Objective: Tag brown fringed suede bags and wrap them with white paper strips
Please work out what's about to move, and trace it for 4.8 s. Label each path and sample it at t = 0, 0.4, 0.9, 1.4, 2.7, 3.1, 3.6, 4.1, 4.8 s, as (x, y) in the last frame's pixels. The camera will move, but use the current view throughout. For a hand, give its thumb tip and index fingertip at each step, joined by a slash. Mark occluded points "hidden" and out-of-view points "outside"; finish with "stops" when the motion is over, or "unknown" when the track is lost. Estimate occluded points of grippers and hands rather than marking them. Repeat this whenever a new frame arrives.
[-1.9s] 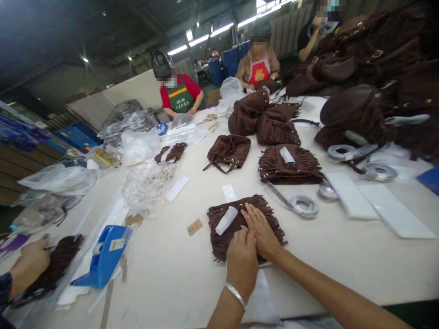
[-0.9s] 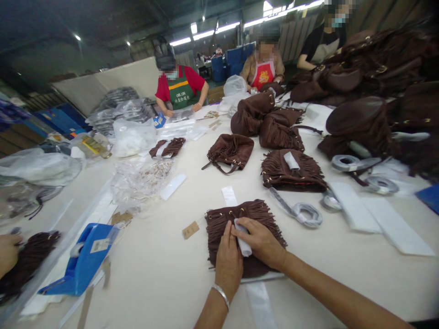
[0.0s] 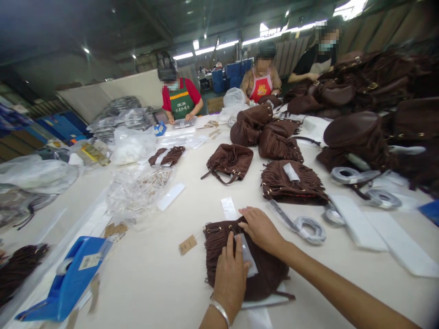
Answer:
white paper strip: (259, 319) (259, 319) (259, 319) (259, 319) outside outside outside outside outside
right hand: (243, 223)/(240, 215) (235, 217)/(237, 218) (247, 212)/(258, 222) (274, 271)/(288, 272) outside outside outside outside outside

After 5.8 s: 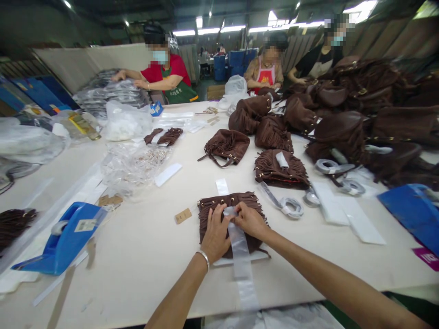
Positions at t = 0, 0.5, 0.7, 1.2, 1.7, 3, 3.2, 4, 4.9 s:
white paper strip: (239, 247) (242, 234) (241, 232) (238, 233) (237, 234) (237, 233) (237, 234) (237, 232) (232, 225)
left hand: (233, 233)/(234, 216) (230, 235)/(236, 215) (228, 235)/(235, 213) (226, 233)/(235, 212) (221, 231)/(235, 212) (228, 225)/(235, 211) (229, 225)/(235, 212) (231, 225)/(234, 214) (226, 224)/(229, 214)
right hand: (233, 219)/(236, 213) (224, 191)/(225, 182) (224, 190)/(225, 182) (223, 179)/(225, 178) (222, 178)/(223, 176) (220, 175)/(221, 174) (220, 175)/(221, 173) (228, 188)/(228, 190) (236, 231)/(236, 233)

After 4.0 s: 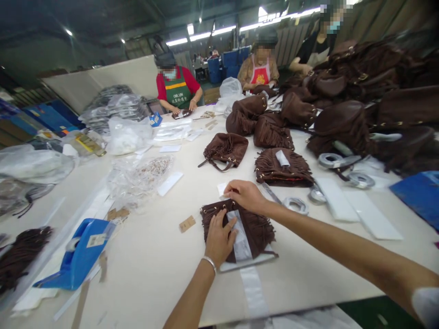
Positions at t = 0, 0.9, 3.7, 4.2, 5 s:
small piece of clear tape: hidden hidden hidden outside (354, 236)
right hand: (226, 194)/(226, 195) (239, 236)/(239, 238) outside outside unknown

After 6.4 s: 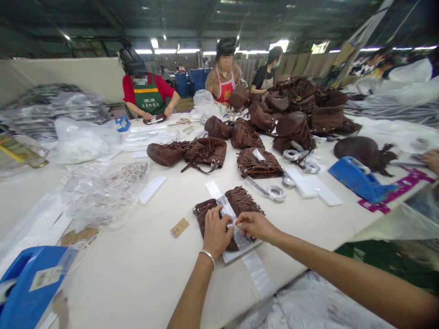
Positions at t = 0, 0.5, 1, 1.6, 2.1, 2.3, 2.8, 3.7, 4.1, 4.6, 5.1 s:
brown fringed suede bag: (228, 219) (229, 217) (231, 217) (232, 216) (235, 217) (235, 216) (235, 214) (234, 214) (238, 218) stops
left hand: (231, 228)/(232, 222) (229, 228)/(232, 223) (233, 226)/(232, 224) (234, 226)/(233, 223) (234, 227)/(233, 222) (233, 221)/(233, 218) (217, 202)/(217, 193) (234, 214)/(227, 199) (233, 216)/(226, 201) (227, 257)/(226, 261) (232, 241)/(230, 247)
right hand: (240, 225)/(237, 226) (240, 231)/(237, 225) (235, 231)/(237, 233) (249, 231)/(244, 223) (253, 244)/(248, 240) (243, 204)/(239, 206) (225, 191)/(226, 194) (231, 205)/(224, 196) (232, 205)/(225, 196) (233, 194)/(232, 187) (253, 210)/(251, 208)

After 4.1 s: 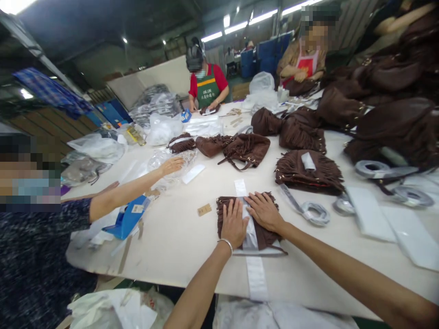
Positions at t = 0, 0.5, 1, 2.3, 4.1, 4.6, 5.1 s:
brown fringed suede bag: (248, 222) (248, 221) (248, 220) (219, 191) (180, 143) stops
white paper strip: (249, 227) (245, 222) (245, 221) (210, 186) (177, 136) stops
left hand: (244, 219)/(242, 204) (225, 249)/(226, 252) (235, 239)/(233, 243) (194, 193)/(200, 190) unknown
right hand: (249, 209)/(245, 198) (254, 199)/(257, 191) (268, 222)/(271, 219) unknown

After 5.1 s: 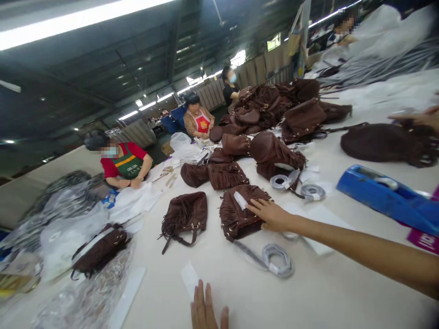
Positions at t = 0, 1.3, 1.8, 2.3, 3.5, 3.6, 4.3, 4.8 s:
brown fringed suede bag: (246, 211) outside (291, 300) outside outside outside (218, 314) (213, 303)
right hand: (261, 221)/(244, 203) outside outside/(263, 314) outside outside/(187, 312) outside/(193, 321) outside outside

